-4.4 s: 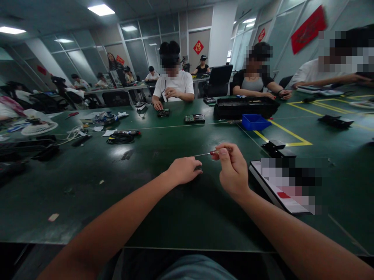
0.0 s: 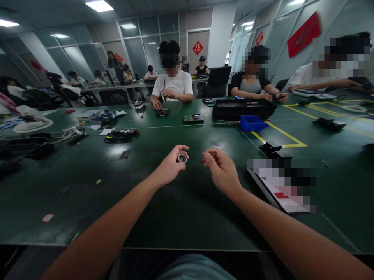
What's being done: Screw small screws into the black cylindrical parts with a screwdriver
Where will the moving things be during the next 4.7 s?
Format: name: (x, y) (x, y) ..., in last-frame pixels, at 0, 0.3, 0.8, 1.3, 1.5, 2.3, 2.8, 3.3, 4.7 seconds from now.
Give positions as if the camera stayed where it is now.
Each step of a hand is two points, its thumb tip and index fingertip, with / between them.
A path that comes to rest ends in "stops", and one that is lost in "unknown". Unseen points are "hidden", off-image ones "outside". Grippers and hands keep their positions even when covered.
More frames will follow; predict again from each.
black cylindrical part: (182, 158) (187, 169) (186, 163) (186, 163) (185, 163) (185, 163) (185, 159) (185, 161) (185, 163)
left hand: (184, 165)/(189, 150) (186, 174)/(194, 168) (189, 167)/(192, 159) (189, 168)/(192, 159) (189, 168)/(192, 159) (188, 167)/(191, 159) (187, 165)/(191, 156) (189, 167)/(191, 157) (189, 168)/(192, 159)
right hand: (206, 154)/(203, 157) (202, 156)/(202, 162) (213, 151)/(208, 150) (204, 154)/(212, 165) (204, 156)/(207, 161) (207, 155)/(203, 153) (215, 147)/(209, 153) (212, 149)/(207, 153) (206, 154)/(202, 159)

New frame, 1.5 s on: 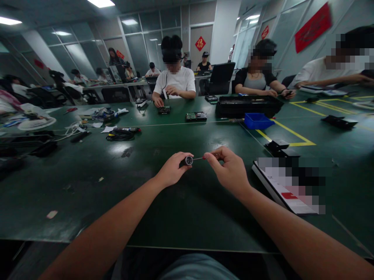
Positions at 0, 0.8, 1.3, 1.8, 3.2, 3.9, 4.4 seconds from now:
right hand: (207, 155)/(210, 159) (210, 153)/(206, 152) (219, 145)/(212, 151) (215, 147)/(210, 151) (209, 152)/(205, 157) (213, 149)/(207, 151) (214, 148)/(209, 152)

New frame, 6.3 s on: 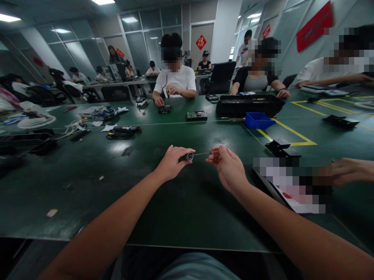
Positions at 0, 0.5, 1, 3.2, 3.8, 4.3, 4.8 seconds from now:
small screwdriver: (209, 153) (209, 153) (214, 146) (205, 156) (205, 157) (206, 156) (212, 150)
black cylindrical part: hidden hidden hidden hidden (22, 171) (104, 149) (171, 149)
left hand: (190, 161)/(194, 152) (187, 161)/(189, 154) (198, 164)/(193, 160) unknown
right hand: (220, 144)/(213, 150) (218, 146)/(212, 149) (221, 146)/(217, 144) (210, 149)/(206, 152) (209, 151)/(204, 153) (211, 149)/(207, 152) (217, 146)/(213, 146)

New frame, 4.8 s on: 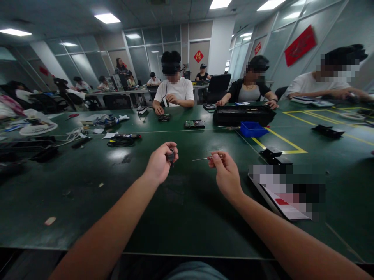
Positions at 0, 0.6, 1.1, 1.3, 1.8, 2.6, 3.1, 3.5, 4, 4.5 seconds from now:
black cylindrical part: (171, 156) (186, 168) stops
left hand: (172, 154)/(174, 147) (189, 176)/(193, 161) (192, 173)/(193, 159) (191, 171)/(191, 160) stops

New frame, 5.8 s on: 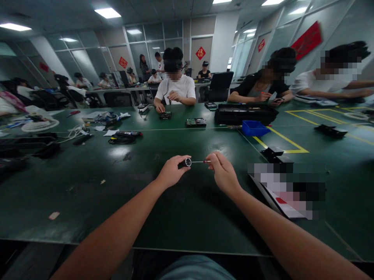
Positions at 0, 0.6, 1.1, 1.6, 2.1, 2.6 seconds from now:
black cylindrical part: (186, 163) (187, 164) (187, 166) (187, 167) (177, 156) (185, 170)
left hand: (189, 167)/(192, 157) (190, 167)/(194, 157) (189, 170)/(193, 161) (189, 172)/(193, 163) (182, 158)/(181, 151) (190, 172)/(191, 168)
right hand: (211, 156)/(206, 161) (215, 151)/(210, 155) (216, 151)/(211, 155) (211, 154)/(209, 159) stops

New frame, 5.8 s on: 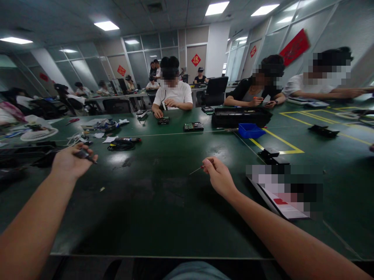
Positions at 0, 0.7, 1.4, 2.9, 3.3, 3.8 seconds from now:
small screwdriver: (202, 167) (204, 164) (207, 161) (205, 161) (204, 164) (203, 166)
right hand: (205, 160)/(202, 165) (208, 158)/(204, 162) (212, 156)/(208, 157) (208, 156)/(208, 163) (206, 161)/(205, 163) (206, 162)/(201, 161)

